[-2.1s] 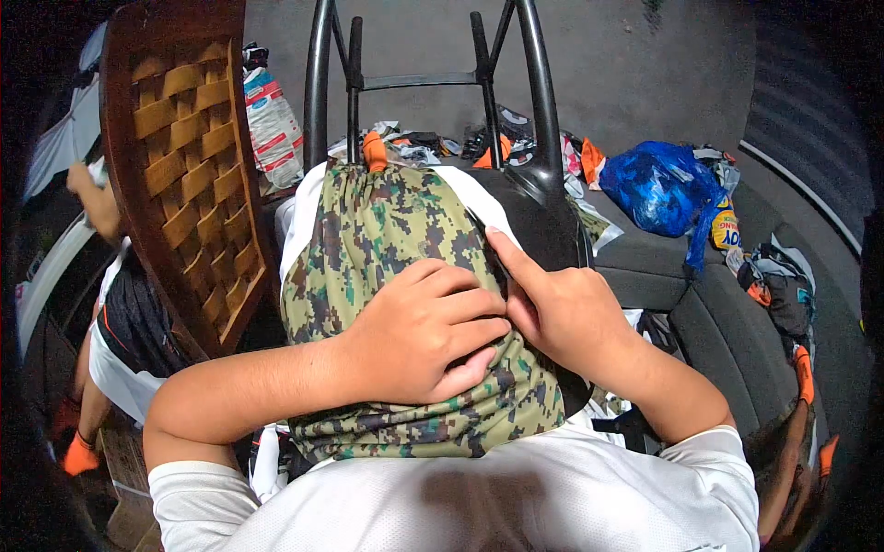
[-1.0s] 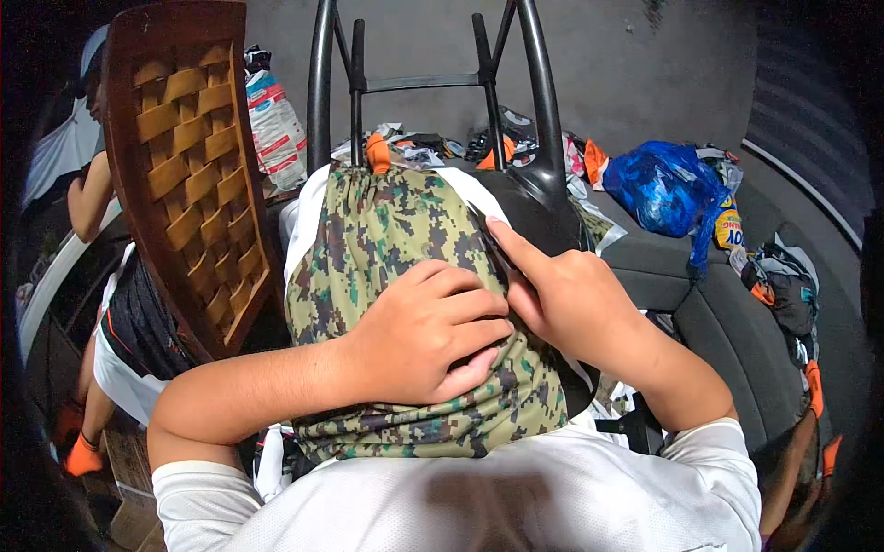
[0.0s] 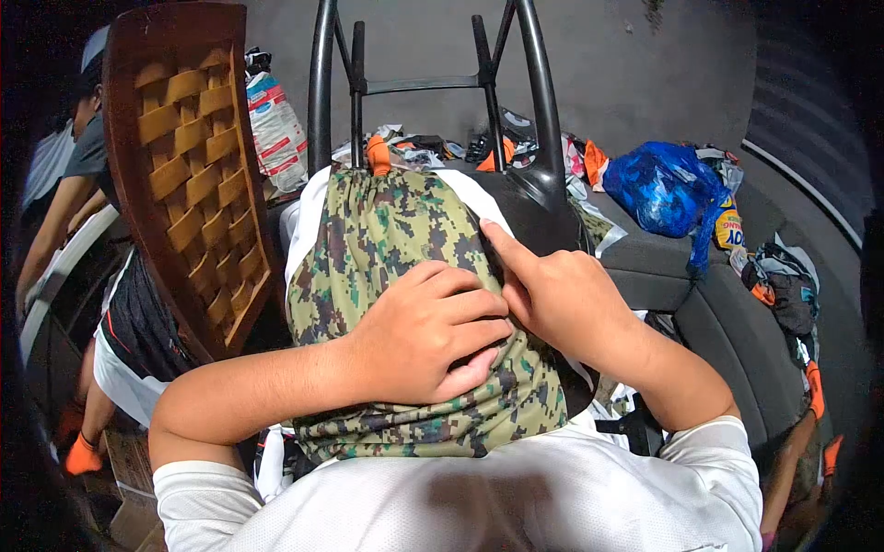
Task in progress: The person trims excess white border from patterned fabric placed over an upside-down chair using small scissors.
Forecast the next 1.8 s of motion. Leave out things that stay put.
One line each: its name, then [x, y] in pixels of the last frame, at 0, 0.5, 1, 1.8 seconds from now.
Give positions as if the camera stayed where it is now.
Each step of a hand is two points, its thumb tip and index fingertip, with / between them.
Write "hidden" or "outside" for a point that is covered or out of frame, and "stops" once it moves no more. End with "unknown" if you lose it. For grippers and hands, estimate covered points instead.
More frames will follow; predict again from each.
camouflage fabric with white border: [407, 297] [408, 299] [420, 306] [417, 318]
left hand: [484, 349]/[499, 326] [502, 381]/[519, 361] [443, 306]/[473, 276] [449, 333]/[485, 298]

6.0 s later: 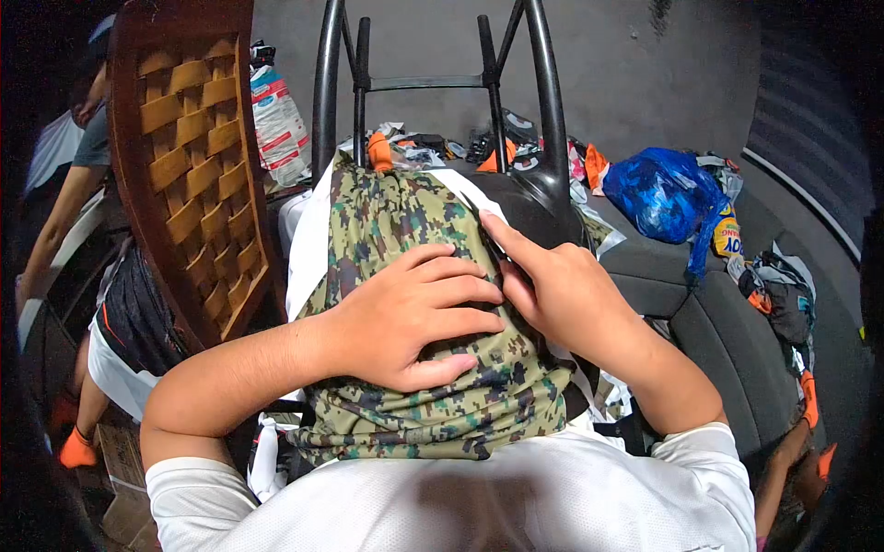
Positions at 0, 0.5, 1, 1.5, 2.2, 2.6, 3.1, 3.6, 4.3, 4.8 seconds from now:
camouflage fabric with white border: hidden hidden hidden [416, 301] [415, 302] [422, 310] [423, 321] [433, 311] [420, 318] [402, 325]
small blue thread scissors: [492, 237] [490, 240] [494, 243] [510, 258] [496, 253] [500, 254] [647, 51] [711, 34] [626, 48] [526, 101]
right hand: [516, 274]/[488, 218] [517, 283]/[492, 222] [521, 286]/[496, 226] [536, 298]/[508, 235] [523, 290]/[497, 230] [530, 288]/[505, 228] [667, 69]/[629, 42] [708, 48]/[674, 32] [625, 50]/[609, 47] [513, 90]/[511, 98]

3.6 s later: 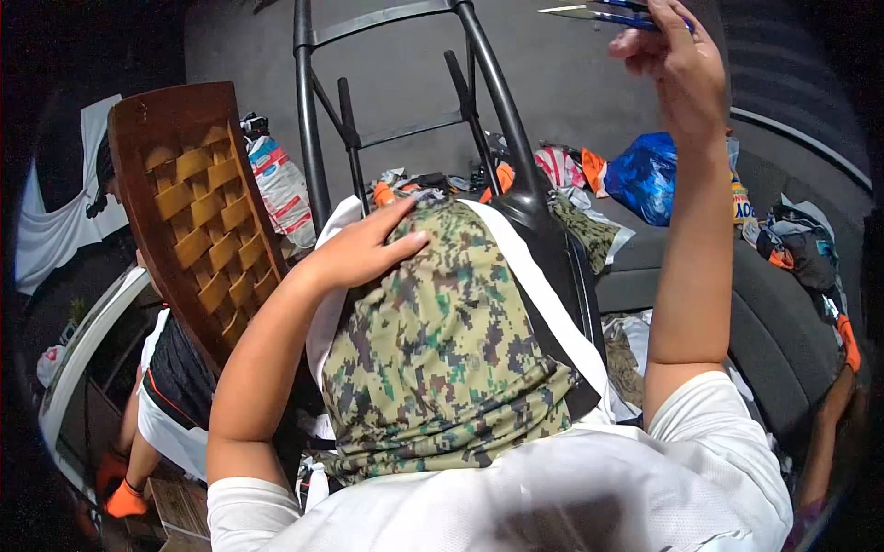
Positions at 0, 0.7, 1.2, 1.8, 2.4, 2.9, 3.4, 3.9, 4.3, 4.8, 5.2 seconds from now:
camouflage fabric with white border: [439, 338] [426, 346] [409, 353] [413, 333] [418, 340] [416, 340] [418, 328] [423, 344] [430, 345] stops
small blue thread scissors: [610, 12] [543, 59] [468, 140] [528, 109] [463, 177] [474, 182] [477, 160] [548, 126] [565, 282] [555, 296] [537, 297]
left hand: [424, 242]/[419, 203] [409, 252]/[395, 235] [401, 268]/[393, 258] [392, 211]/[394, 200] [396, 242]/[397, 217] [389, 241]/[390, 217] [366, 197]/[360, 185] [426, 206]/[422, 205] [441, 228]/[434, 204] [457, 263]/[452, 212] [449, 292]/[453, 228]
right hand: [609, 30]/[580, 26] [540, 63]/[530, 64] [452, 135]/[457, 140] [490, 96]/[491, 107] [464, 193]/[458, 196] [475, 223]/[478, 214] [463, 170]/[473, 169] [514, 95]/[520, 118] [566, 297]/[557, 278] [565, 307]/[543, 284] [550, 314]/[524, 273]

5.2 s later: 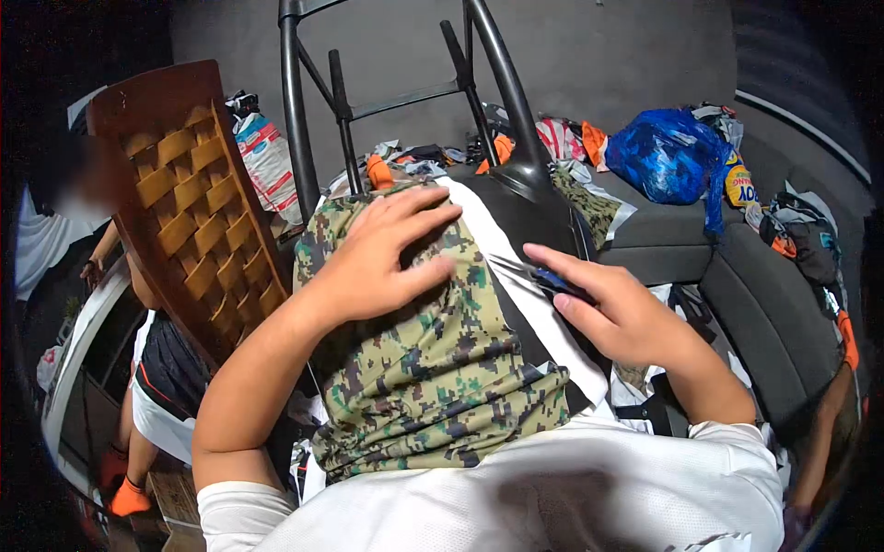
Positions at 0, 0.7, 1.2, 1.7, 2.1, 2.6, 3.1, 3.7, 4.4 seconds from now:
small blue thread scissors: [546, 280] [516, 277] [514, 285] [513, 287] [512, 281] [512, 278] [507, 280] [511, 287] [505, 282]
left hand: [447, 272]/[451, 201] [476, 304]/[455, 212] unknown
right hand: [560, 300]/[532, 253] [539, 309]/[510, 244] [535, 315]/[508, 249] [538, 317]/[512, 252] [537, 317]/[512, 250] [540, 313]/[510, 246] [535, 312]/[507, 245] [537, 318]/[511, 253] [533, 317]/[503, 251]

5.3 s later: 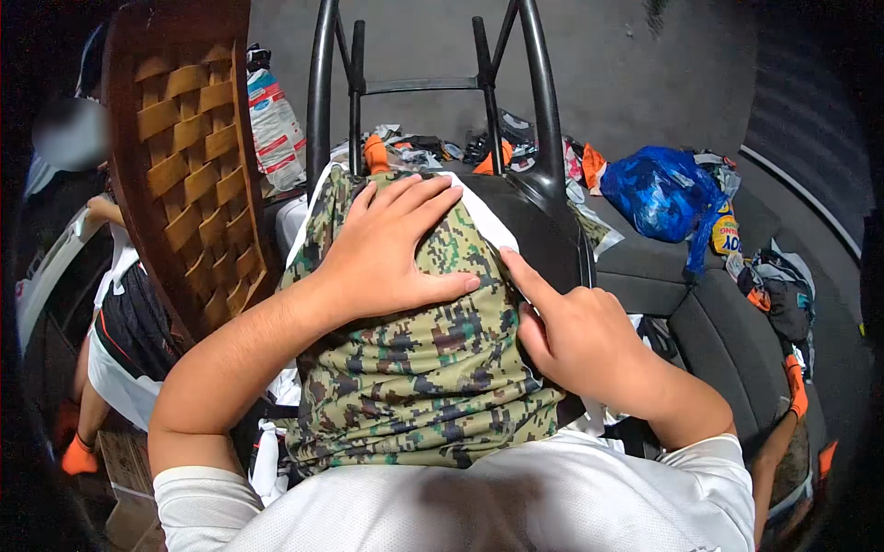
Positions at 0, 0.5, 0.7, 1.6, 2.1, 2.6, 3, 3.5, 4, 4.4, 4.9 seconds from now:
small blue thread scissors: [512, 280] [508, 281] [509, 282] [505, 269] [505, 273] [510, 281] [526, 288] [529, 283] [533, 305] [528, 299] [517, 294]
right hand: [536, 315]/[516, 246] [529, 317]/[512, 253] [531, 318]/[514, 252] [524, 306]/[507, 235] [523, 309]/[509, 245] [534, 313]/[518, 250] [553, 325]/[533, 263] [559, 320]/[536, 258] [557, 338]/[533, 278] [552, 342]/[524, 272] [538, 330]/[514, 261]

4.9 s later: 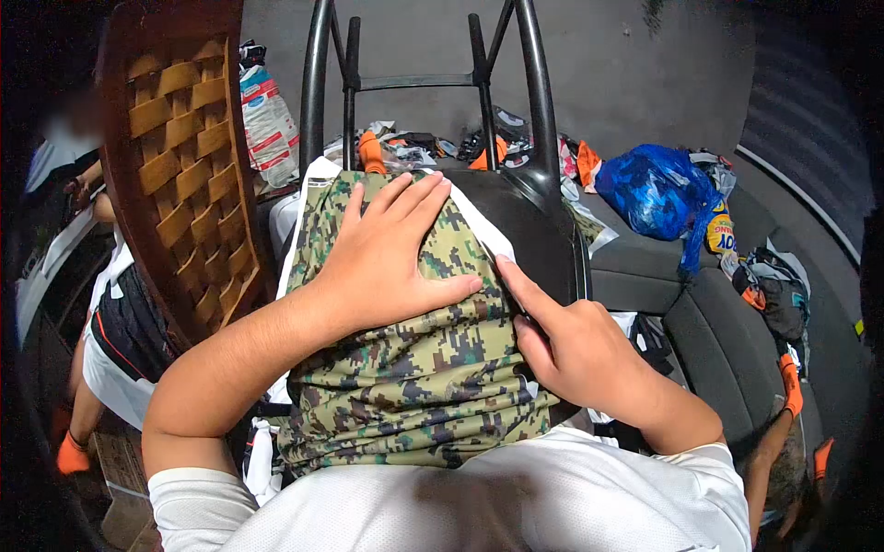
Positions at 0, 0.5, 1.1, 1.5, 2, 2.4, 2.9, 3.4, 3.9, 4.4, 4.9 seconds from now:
camouflage fabric with white border: [408, 328] [407, 327] [407, 330] [407, 330] [407, 330] [407, 332] [421, 337] [435, 341] [361, 260] [412, 323] [436, 321]
small blue thread scissors: [511, 291] [511, 296] [516, 294] [507, 288] [507, 293] [507, 290] [504, 283] [582, 177] [635, 58] [669, 147] [683, 202]
black metal-legged chair: [519, 208] [519, 208] [519, 208] [519, 208] [519, 208] [519, 208] [519, 208] [519, 208] [474, 207] [553, 250] [595, 260]
right hand: [532, 328]/[508, 258] [535, 330]/[509, 263] [542, 332]/[511, 262] [533, 323]/[506, 257] [535, 329]/[509, 263] [533, 324]/[506, 257] [530, 319]/[501, 255] [593, 243]/[577, 179] [621, 80]/[603, 58] [664, 147]/[644, 129] [696, 212]/[681, 186]

